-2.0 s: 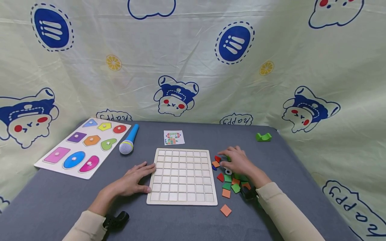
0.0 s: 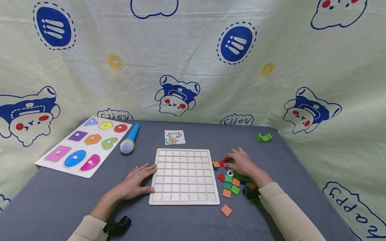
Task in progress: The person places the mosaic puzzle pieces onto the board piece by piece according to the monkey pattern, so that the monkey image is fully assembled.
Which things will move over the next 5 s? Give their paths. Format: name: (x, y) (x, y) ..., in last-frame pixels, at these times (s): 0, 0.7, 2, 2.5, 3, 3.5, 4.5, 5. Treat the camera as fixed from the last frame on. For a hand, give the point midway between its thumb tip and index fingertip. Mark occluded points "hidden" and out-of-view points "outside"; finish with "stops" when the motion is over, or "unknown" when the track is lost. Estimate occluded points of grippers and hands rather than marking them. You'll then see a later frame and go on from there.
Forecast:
red quarter-circle tile: (222, 163) (202, 159) (169, 158) stops
right hand: (229, 162) (210, 159) (178, 158) (178, 158) (189, 157) (217, 155) (241, 160) (238, 160)

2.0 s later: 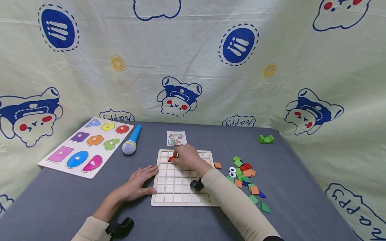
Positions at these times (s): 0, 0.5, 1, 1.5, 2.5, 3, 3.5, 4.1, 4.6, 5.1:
light green square tile: (238, 163) (238, 163) (238, 163) (238, 163) (237, 163) (235, 162) (229, 163) (230, 163) (226, 161) (205, 160)
right hand: (180, 159) (180, 159) (191, 158) (219, 156) (243, 161) (240, 161) (235, 162) (237, 163) (234, 161) (214, 159)

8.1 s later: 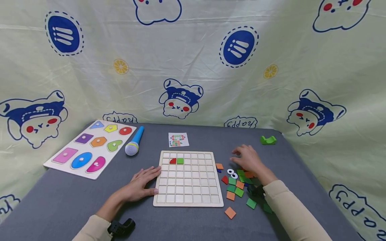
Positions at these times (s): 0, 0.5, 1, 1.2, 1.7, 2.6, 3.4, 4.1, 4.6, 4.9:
light green square tile: (238, 160) (238, 160) (238, 160) (238, 160) (237, 160) (207, 160) (189, 160) stops
right hand: (237, 156) (245, 160) (246, 160) (247, 161) (246, 160) (216, 160) (198, 159) (196, 161) (199, 160) (209, 159)

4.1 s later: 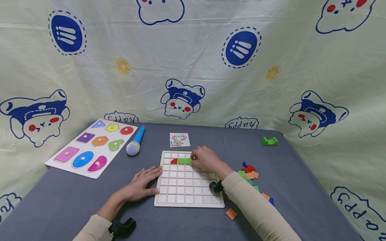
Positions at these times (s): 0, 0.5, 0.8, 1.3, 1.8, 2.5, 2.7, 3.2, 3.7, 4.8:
light green square tile: (242, 173) (242, 173) hidden hidden hidden (242, 173) (242, 173) (236, 169) (214, 162) (195, 161)
right hand: (197, 161) (200, 160) (210, 159) (231, 165) (243, 171) (247, 173) (247, 173) (242, 169) (221, 162) (203, 161)

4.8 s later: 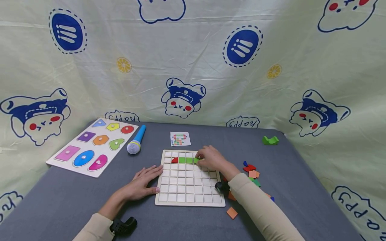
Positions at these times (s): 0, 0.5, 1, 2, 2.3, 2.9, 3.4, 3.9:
red quarter-circle tile: (227, 179) (227, 179) (227, 179) (227, 179) (227, 178) (226, 181) (221, 176) (211, 165)
right hand: (203, 160) (203, 160) (204, 160) (230, 176) (232, 180) (231, 183) (226, 178) (216, 166)

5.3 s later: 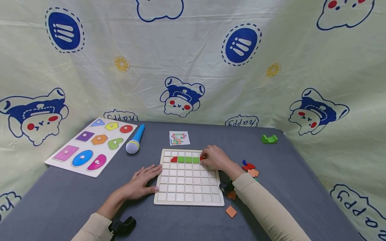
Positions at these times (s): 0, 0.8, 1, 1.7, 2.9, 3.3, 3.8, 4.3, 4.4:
small dark blue tile: (244, 162) hidden hidden hidden hidden (245, 162) (245, 162) (238, 162) (233, 162)
right hand: (207, 160) (216, 157) (224, 157) (247, 161) (248, 160) (250, 162) (251, 162) (244, 163) (240, 163)

